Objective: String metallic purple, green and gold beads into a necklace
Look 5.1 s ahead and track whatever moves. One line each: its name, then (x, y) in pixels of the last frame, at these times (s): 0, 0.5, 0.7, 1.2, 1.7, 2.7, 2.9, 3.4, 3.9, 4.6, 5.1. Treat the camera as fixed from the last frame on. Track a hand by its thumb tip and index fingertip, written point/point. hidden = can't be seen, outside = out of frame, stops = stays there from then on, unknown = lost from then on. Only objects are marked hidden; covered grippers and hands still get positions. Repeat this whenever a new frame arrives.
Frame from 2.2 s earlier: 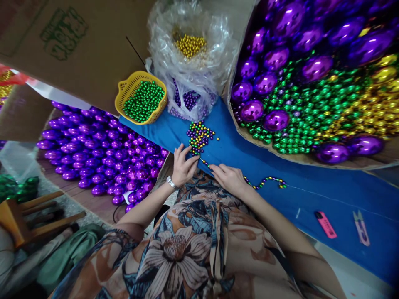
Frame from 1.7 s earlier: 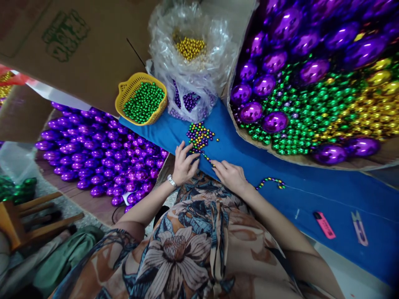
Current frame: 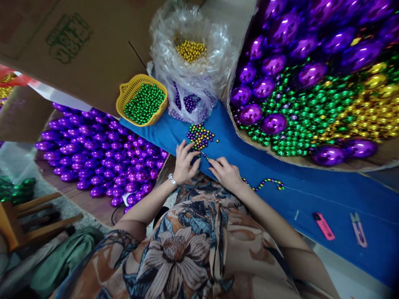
strand of small purple, green and gold beads: (262, 183) (262, 183) (262, 183) (262, 183) (262, 183) (262, 183) (262, 183) (262, 183) (262, 183) (267, 187) (282, 196)
long beading needle with thread: (206, 158) (203, 163) (203, 163) (201, 162) (201, 159) (200, 160) (202, 160) (203, 165) (205, 164) (218, 163) (298, 156)
left hand: (199, 160)/(199, 154) (191, 160)/(192, 157) (192, 162)/(192, 158) (192, 159)/(193, 154) (191, 160)/(193, 156) (194, 161)/(196, 156) (192, 161)/(193, 156) (194, 165)/(196, 161) (196, 163)/(198, 156) (211, 155)/(208, 158) (301, 150)/(282, 145)
right hand: (210, 169)/(208, 161) (211, 174)/(207, 166) (210, 175)/(206, 168) (206, 171)/(202, 164) (206, 169)/(203, 163) (203, 169)/(201, 160) (209, 172)/(206, 163) (211, 176)/(207, 169) (207, 174)/(206, 163) (226, 176)/(223, 163) (315, 172)/(296, 156)

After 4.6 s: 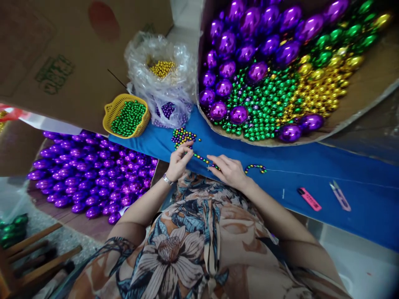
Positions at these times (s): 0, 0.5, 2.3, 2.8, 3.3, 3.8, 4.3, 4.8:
strand of small purple, green and gold beads: (246, 170) (255, 173) hidden outside stops
long beading needle with thread: (201, 158) (251, 134) hidden outside (349, 111) (356, 118) (340, 116) (323, 126)
large green bead: hidden hidden hidden hidden hidden hidden (334, 74) (316, 87)
small gold bead: hidden hidden hidden (341, 65) (318, 83) hidden hidden hidden
left hand: (193, 151)/(192, 156) (245, 126)/(235, 127) (307, 78)/(316, 66) (348, 60)/(345, 56) (320, 92)/(330, 77) (331, 56)/(336, 59) (342, 77)/(346, 64) (325, 94)/(326, 78)
right hand: (210, 169)/(206, 157) (268, 144)/(254, 136) unknown

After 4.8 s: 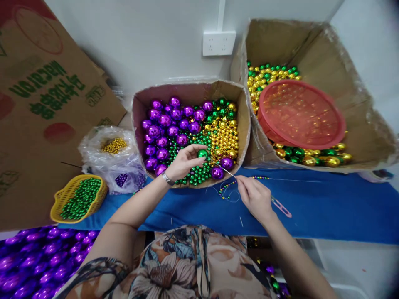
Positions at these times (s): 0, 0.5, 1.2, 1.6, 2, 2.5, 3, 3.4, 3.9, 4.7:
long beading needle with thread: (225, 170) (221, 178) (217, 174) (215, 174) (215, 171) (212, 171) (221, 184) (215, 201) (217, 185) (212, 185)
large green bead: (203, 155) (206, 167) (223, 180) (222, 181) (223, 180) (221, 179) (217, 184) (213, 207) (209, 200) (209, 200)
large purple bead: hidden hidden (177, 172) (177, 172) (177, 172) (177, 172) (177, 172) (177, 172) (177, 172) (186, 165)
small purple bead: hidden hidden hidden hidden hidden (201, 161) (214, 178) (211, 185) (209, 192) (209, 192)
left hand: (206, 160)/(207, 149) (213, 171)/(211, 158) (187, 155)/(188, 155) (191, 158)/(196, 153) (200, 154)/(202, 150) (200, 161)/(203, 157) (213, 179)/(213, 176) (211, 199)/(210, 200) (205, 176)/(211, 176) (191, 170)/(189, 155)
right hand: (239, 182)/(234, 178) (231, 187)/(226, 185) (231, 189)/(227, 188) (230, 188)/(226, 188) (231, 188)/(227, 187) (229, 188)/(225, 185) (224, 191)/(219, 189) (223, 208)/(217, 202) (221, 201)/(215, 198) (219, 198)/(213, 195)

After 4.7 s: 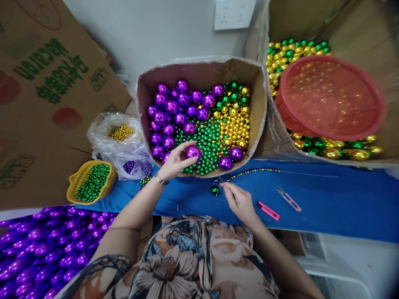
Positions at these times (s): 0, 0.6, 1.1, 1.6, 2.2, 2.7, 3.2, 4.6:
long beading needle with thread: (219, 175) (217, 168) (218, 178) (219, 181) (219, 182) (218, 182) (218, 183) (211, 172)
large purple bead: (193, 154) (196, 157) (202, 165) (206, 170) (205, 171) (205, 172) (205, 172) (220, 180)
left hand: (198, 159)/(197, 143) (197, 159)/(200, 146) (208, 175)/(208, 156) (211, 178)/(208, 162) (212, 178)/(210, 162) (212, 181)/(208, 163) (210, 180)/(208, 163) (200, 160)/(202, 158)

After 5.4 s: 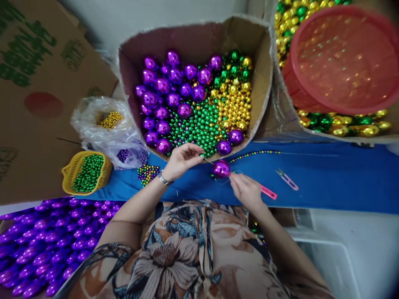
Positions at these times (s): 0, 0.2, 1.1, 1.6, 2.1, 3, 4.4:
long beading needle with thread: (210, 163) (230, 178) (206, 186) (280, 207) hidden (259, 152) (247, 151)
large purple bead: (221, 169) (224, 176) (202, 205) (221, 193) (217, 184) (210, 170) (210, 170)
small green bead: (203, 157) (214, 169) (205, 193) hidden hidden (215, 179) (215, 179)
left hand: (204, 160)/(203, 152) (211, 169)/(210, 162) (200, 191)/(201, 188) (225, 198)/(226, 186) (208, 181)/(218, 177) (246, 82)/(253, 67) (246, 130)/(243, 124)
right hand: (232, 179)/(228, 178) (233, 184)/(228, 183) (210, 190)/(205, 180) (227, 198)/(215, 190) unknown

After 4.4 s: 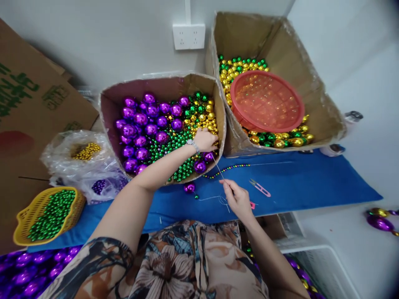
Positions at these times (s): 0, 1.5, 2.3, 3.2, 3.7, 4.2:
long beading needle with thread: (218, 167) (209, 179) (209, 181) (198, 177) stops
large gold bead: hidden (191, 165) (197, 171) (208, 185) (207, 185) (204, 186)
left hand: (216, 149)/(213, 144) (195, 172)/(195, 159) (200, 177)/(199, 165) (172, 174)/(173, 171) (177, 152)/(180, 150) (178, 168)/(181, 167)
right hand: (226, 185)/(219, 183) (222, 193)/(218, 189) (218, 190)/(215, 187) (214, 193)/(211, 189) (213, 193)/(210, 190) (211, 194)/(207, 191)

